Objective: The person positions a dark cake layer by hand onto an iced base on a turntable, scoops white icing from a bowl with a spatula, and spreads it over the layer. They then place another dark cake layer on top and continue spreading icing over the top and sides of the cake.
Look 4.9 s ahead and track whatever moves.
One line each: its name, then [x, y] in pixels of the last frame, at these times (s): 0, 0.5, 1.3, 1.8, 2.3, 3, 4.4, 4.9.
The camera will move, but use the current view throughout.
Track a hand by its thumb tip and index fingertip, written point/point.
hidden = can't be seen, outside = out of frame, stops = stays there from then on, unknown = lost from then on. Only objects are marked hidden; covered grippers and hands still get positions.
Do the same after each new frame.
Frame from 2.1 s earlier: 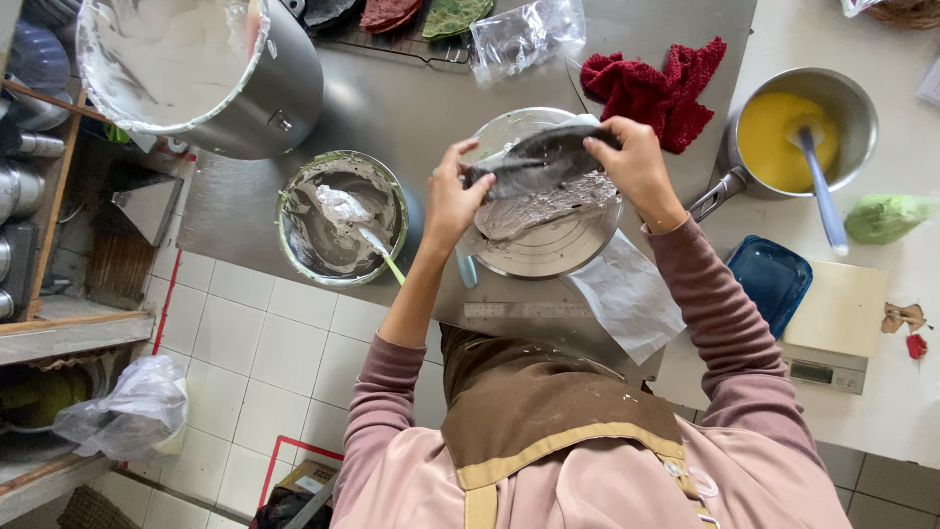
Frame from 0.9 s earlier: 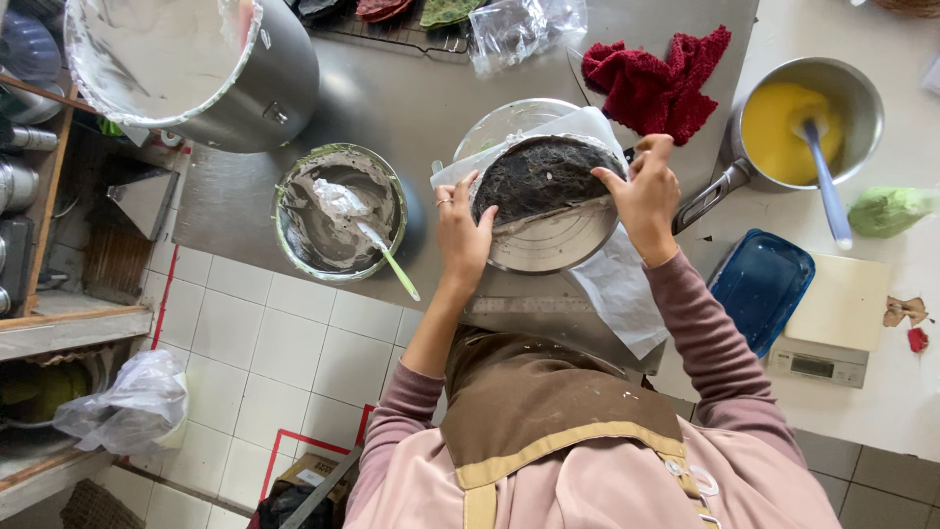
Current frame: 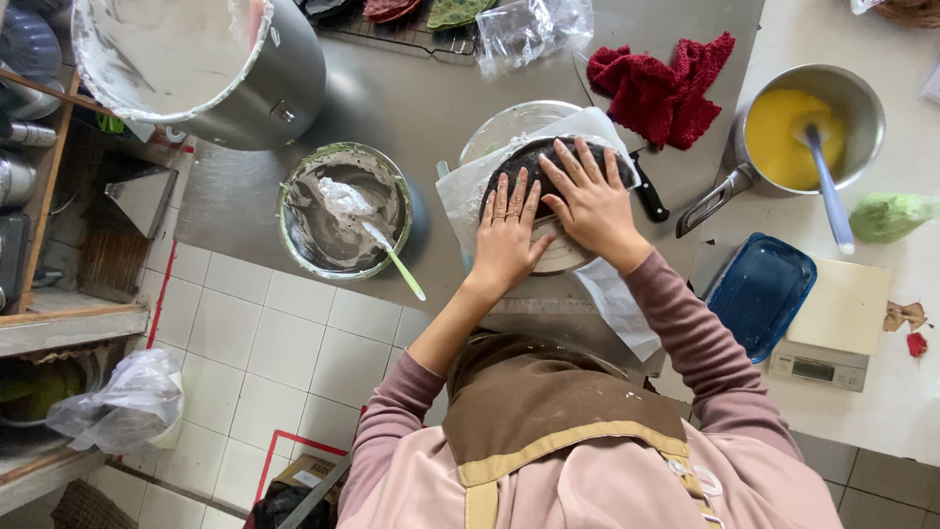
small metal icing bowl: [345, 210] [345, 210] [353, 225] [344, 223] [368, 246] [356, 244] stops
green-handled spatula: [378, 237] [378, 237] [386, 254] [386, 278] [402, 257] [575, 193] [547, 239] [618, 191]
left hand: [555, 234]/[534, 180] [328, 271]/[281, 274] [289, 257]/[296, 262] [296, 273]/[293, 263] [315, 295]/[327, 284] [463, 267]/[492, 253] [444, 244]/[481, 232] [440, 245]/[478, 233]
right hand: [546, 196]/[544, 155] [462, 232]/[459, 203] [427, 269]/[412, 256] [417, 296]/[407, 288] [427, 284]/[415, 285] [608, 213]/[608, 208] [571, 263]/[575, 261] [635, 213]/[643, 239]

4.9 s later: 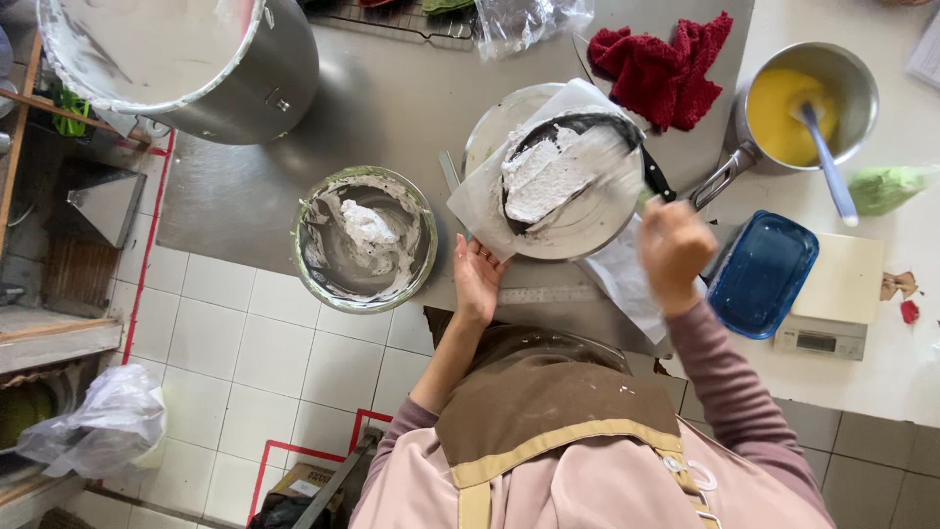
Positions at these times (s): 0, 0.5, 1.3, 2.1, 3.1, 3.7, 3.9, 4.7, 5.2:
green-handled spatula: [632, 176] [653, 155] [576, 227] [639, 173] [594, 168] [569, 185] [615, 152] [574, 161] [567, 189]
right hand: [654, 197]/[662, 221] [665, 189]/[671, 205] [603, 250]/[606, 255] [656, 207]/[661, 210] [605, 196]/[614, 203] [591, 192]/[598, 204] [623, 173]/[629, 187] [602, 178]/[605, 185] [597, 202]/[602, 210]

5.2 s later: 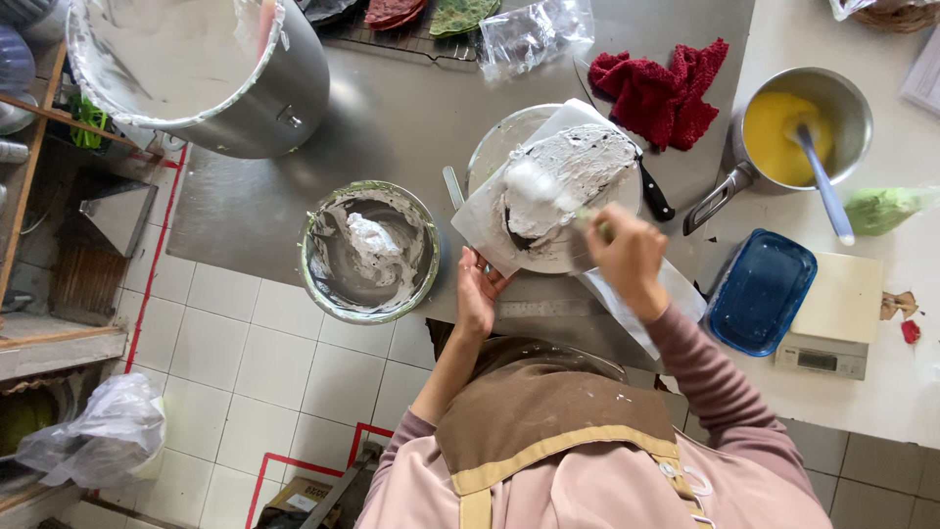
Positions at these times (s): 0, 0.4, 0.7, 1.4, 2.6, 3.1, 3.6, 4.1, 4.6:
small metal icing bowl: [370, 251] [370, 251] [370, 251] [370, 251] [370, 251] [366, 242] [372, 218] stops
green-handled spatula: [567, 203] [551, 242] [600, 210] [620, 168] [502, 247] [395, 261] [385, 268] stops
round metal cake turntable: [554, 188] [555, 193] [552, 193] [553, 189] [572, 203] stops
left hand: [463, 250]/[490, 237] [460, 245]/[490, 234] [460, 247]/[487, 235] [470, 256]/[498, 243] [453, 260]/[480, 246] [378, 316]/[385, 300] [335, 307]/[352, 291] [318, 284]/[351, 275] [280, 252]/[289, 240]
right hand: [595, 215]/[601, 223] [584, 255]/[593, 256] [618, 227]/[624, 240] [630, 190]/[635, 199] [535, 275]/[532, 256] [445, 287]/[437, 275] [394, 108]/[395, 104] outside outside

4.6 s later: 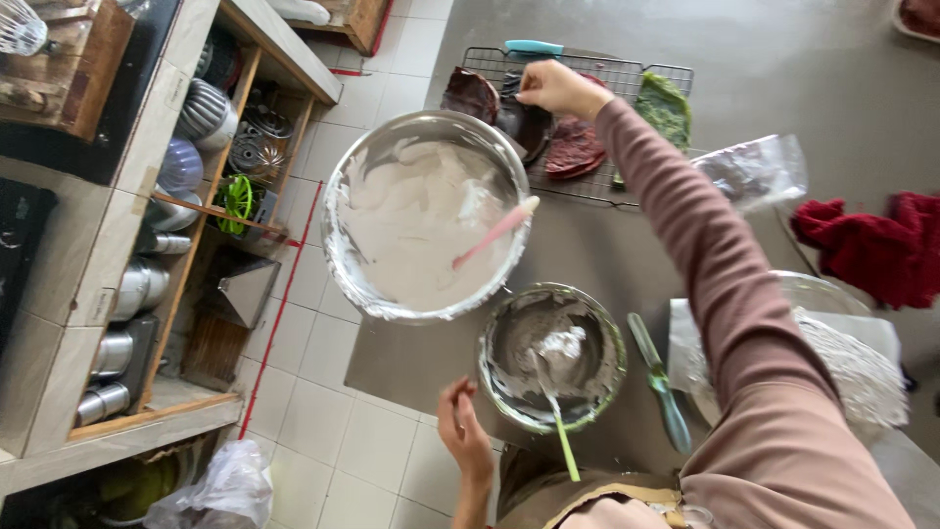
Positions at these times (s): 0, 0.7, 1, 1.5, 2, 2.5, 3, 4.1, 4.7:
dark half-round cake layer: [529, 123] [808, 394] [870, 433] [899, 432] [850, 386] [830, 369] [809, 371] [791, 373] [799, 366]
left hand: [457, 397]/[462, 380] [773, 333]/[760, 277] [822, 382]/[825, 371] [772, 375]/[783, 367] [771, 354]/[746, 355] [748, 341]/[728, 336] [725, 348]/[715, 333] [705, 369]/[699, 346] [790, 397]/[798, 361]
right hand: [516, 97]/[522, 92] [733, 320]/[750, 280] [839, 445]/[804, 388] outside [910, 369]/[905, 364] [902, 372]/[903, 368] [893, 385]/[898, 383] [882, 397]/[908, 393] [811, 409]/[824, 377]

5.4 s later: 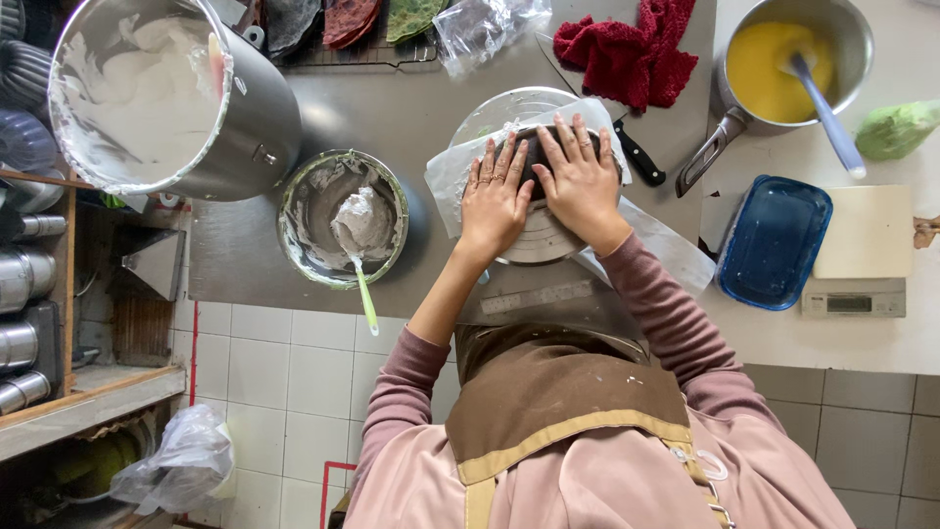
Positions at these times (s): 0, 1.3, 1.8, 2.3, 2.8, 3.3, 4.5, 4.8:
small metal icing bowl: [344, 217] [344, 217] [327, 247] [303, 253] [317, 248] [320, 243] [309, 244] [309, 244]
green-handled spatula: [358, 262] [358, 262] [378, 276] [377, 287] [388, 267] [575, 183] [335, 279] [335, 279]
teal-handled palette knife: [461, 243] [461, 243] [461, 243] [461, 243] [461, 243] [461, 243] [480, 274] [585, 303]
left hand: [530, 185]/[524, 142] [305, 308]/[297, 305] [292, 291]/[286, 274] [286, 292]/[300, 304] [288, 296]/[297, 277] [289, 293]/[296, 276] [441, 306]/[455, 295] [449, 293]/[453, 282]
right hand: [538, 166]/[544, 126] [397, 329]/[368, 300] [403, 292]/[387, 275] [400, 301]/[397, 297] [416, 294]/[409, 289] [597, 226]/[599, 228] [512, 317]/[506, 287] [601, 344]/[594, 323]

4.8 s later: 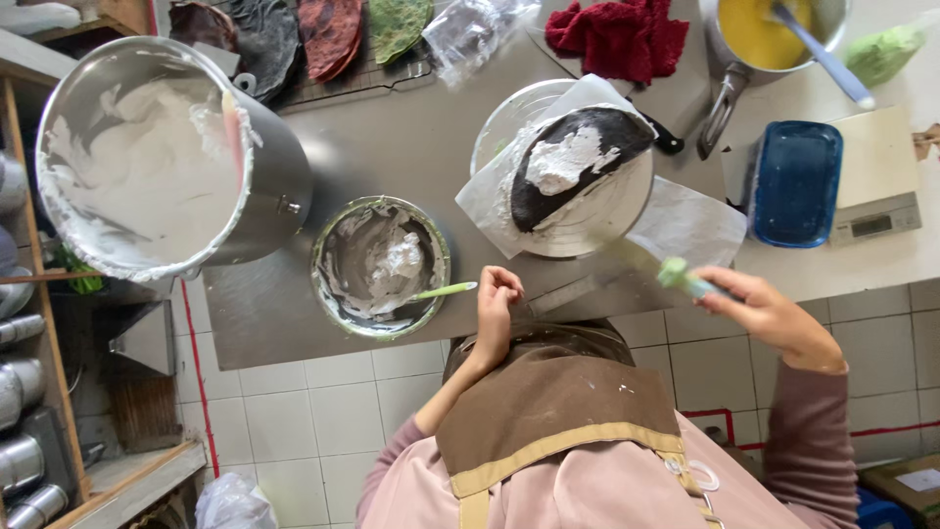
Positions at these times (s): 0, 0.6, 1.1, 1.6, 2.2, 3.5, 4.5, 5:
teal-handled palette knife: [668, 270] [587, 207] [586, 215] [618, 176] [613, 173] [647, 151] [653, 142] [623, 145]
left hand: [517, 292]/[519, 280] [481, 249]/[505, 232] [482, 250]/[507, 233] [475, 248]/[500, 231] [478, 246]/[500, 230] [489, 252]/[516, 240] [486, 252]/[511, 237] [486, 253]/[507, 234]
right hand: [700, 305]/[683, 287] [617, 227]/[619, 216] [609, 232]/[613, 223] [637, 191]/[651, 191] [622, 197]/[632, 201] [657, 175]/[671, 178] [666, 151]/[683, 149] [639, 156]/[657, 156]

